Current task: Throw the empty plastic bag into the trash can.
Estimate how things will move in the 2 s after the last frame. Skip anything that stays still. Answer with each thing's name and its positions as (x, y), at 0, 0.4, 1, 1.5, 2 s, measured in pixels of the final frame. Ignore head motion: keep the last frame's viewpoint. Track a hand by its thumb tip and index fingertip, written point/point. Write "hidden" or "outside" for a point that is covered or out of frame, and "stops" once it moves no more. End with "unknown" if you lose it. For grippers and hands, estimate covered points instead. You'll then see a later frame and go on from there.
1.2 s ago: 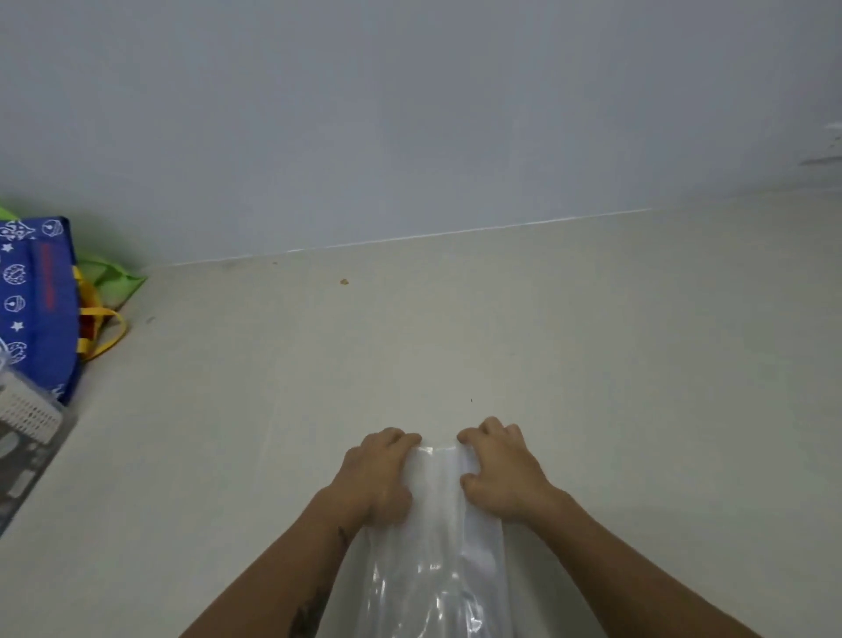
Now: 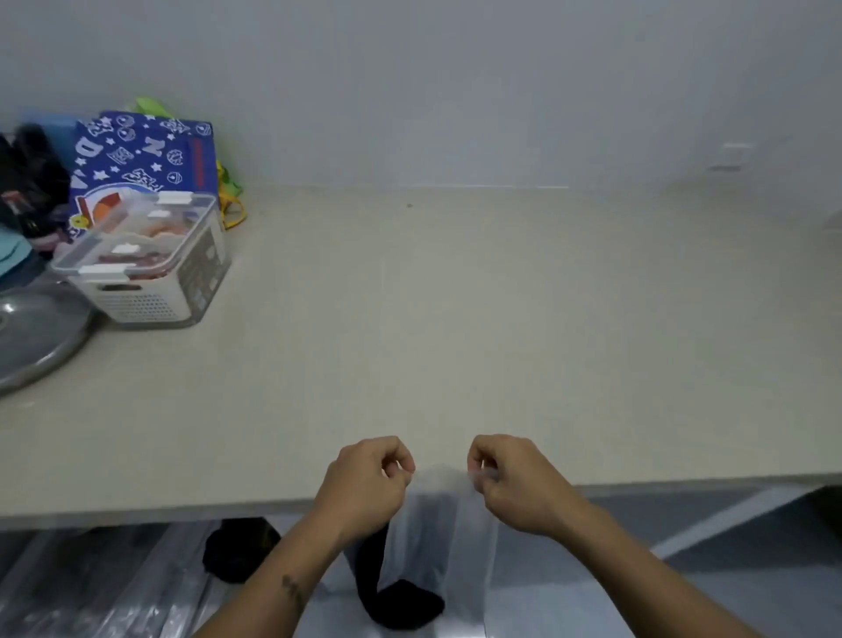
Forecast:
clear empty plastic bag: (441, 546) (410, 573) (406, 567) (421, 560) hidden
left hand: (394, 469)/(412, 475) (373, 580)/(386, 578) (379, 593)/(386, 574) (396, 571)/(417, 561) (394, 447)/(391, 430)
right hand: (492, 477)/(478, 484) (449, 575)/(439, 578) (430, 583)/(423, 567) (472, 564)/(460, 542) (497, 461)/(486, 431)

